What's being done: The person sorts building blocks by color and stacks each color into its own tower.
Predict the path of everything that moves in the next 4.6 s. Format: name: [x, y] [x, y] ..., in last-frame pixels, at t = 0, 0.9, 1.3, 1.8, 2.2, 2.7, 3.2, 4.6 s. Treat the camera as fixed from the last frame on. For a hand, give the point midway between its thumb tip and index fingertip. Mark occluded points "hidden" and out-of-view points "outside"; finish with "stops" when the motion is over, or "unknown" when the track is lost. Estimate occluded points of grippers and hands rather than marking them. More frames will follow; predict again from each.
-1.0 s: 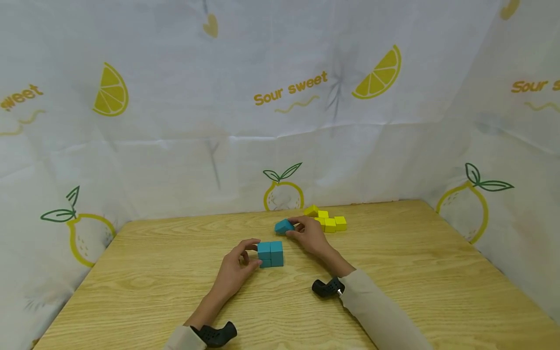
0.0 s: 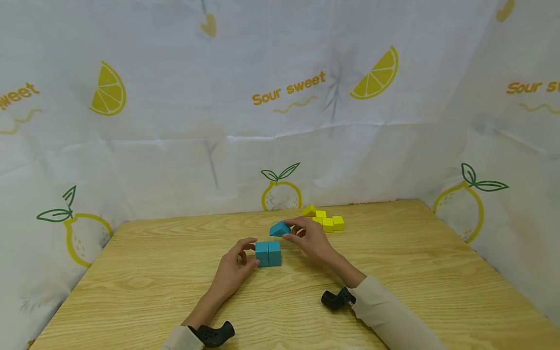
blue triangular block: [280, 229] [269, 239] stops
left hand: [264, 252] [263, 250] [263, 250] [264, 251] [264, 251] [262, 250] [256, 248] [322, 263]
right hand: [290, 231] [279, 240] [277, 243] [276, 244] [276, 245] [278, 243] [293, 240] [324, 227]

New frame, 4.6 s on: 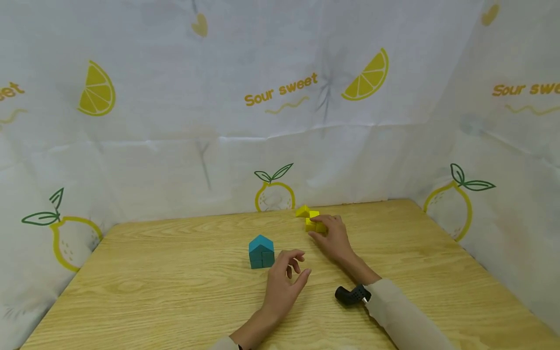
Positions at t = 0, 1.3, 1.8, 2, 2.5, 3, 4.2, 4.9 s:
yellow cube: [311, 225] [311, 234] [310, 234] [310, 234] [315, 248] [312, 253] stops
left hand: [315, 263] [321, 254] [317, 249] [316, 249] [314, 253] stops
right hand: [317, 227] [316, 232] [317, 234] [317, 236] [321, 247] [320, 252] [330, 226] [327, 225]

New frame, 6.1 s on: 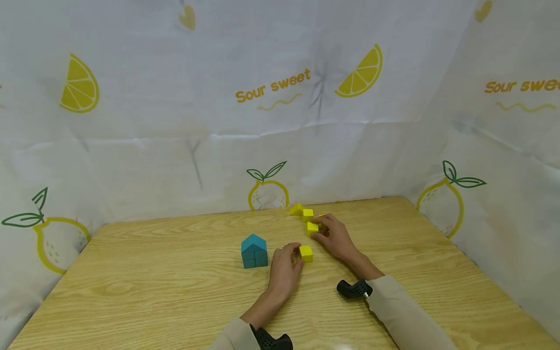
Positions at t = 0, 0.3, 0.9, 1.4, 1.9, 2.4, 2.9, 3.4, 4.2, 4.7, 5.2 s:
yellow cube: [312, 228] [312, 230] [314, 232] [317, 242] [317, 248] stops
right hand: [318, 229] [318, 230] [319, 232] [322, 242] [322, 249] [321, 251] [321, 249] [326, 240] [337, 225] [337, 221] [334, 220]

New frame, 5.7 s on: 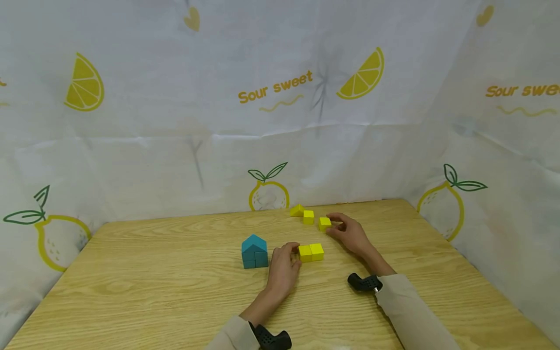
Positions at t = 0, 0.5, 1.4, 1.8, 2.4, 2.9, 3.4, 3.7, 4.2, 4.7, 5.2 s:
yellow cube: [325, 224] [324, 226] [321, 228] [315, 235] [308, 244] stops
right hand: [334, 224] [334, 225] [331, 228] [325, 234] [318, 243] stops

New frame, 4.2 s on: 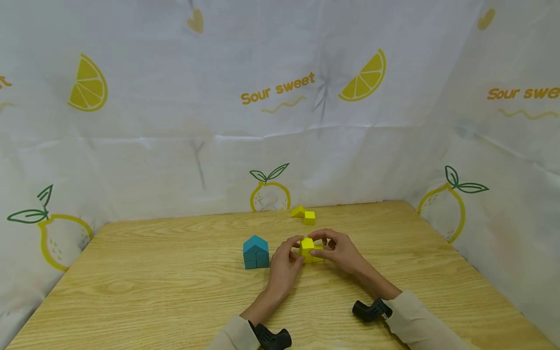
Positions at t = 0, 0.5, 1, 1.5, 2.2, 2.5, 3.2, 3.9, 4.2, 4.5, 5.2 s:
right hand: [317, 245] [317, 245] [317, 245] [324, 234] [327, 229] [326, 226] [321, 219] stops

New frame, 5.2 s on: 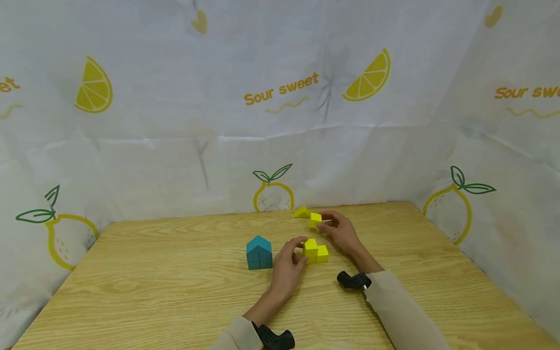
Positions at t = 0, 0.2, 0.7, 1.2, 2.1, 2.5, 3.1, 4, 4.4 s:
yellow cube: [315, 221] [316, 220] [318, 221] [320, 230] [324, 243] stops
right hand: [326, 219] [327, 219] [329, 221] [332, 229] [334, 243] [333, 245] [333, 245] [338, 229] [330, 224]

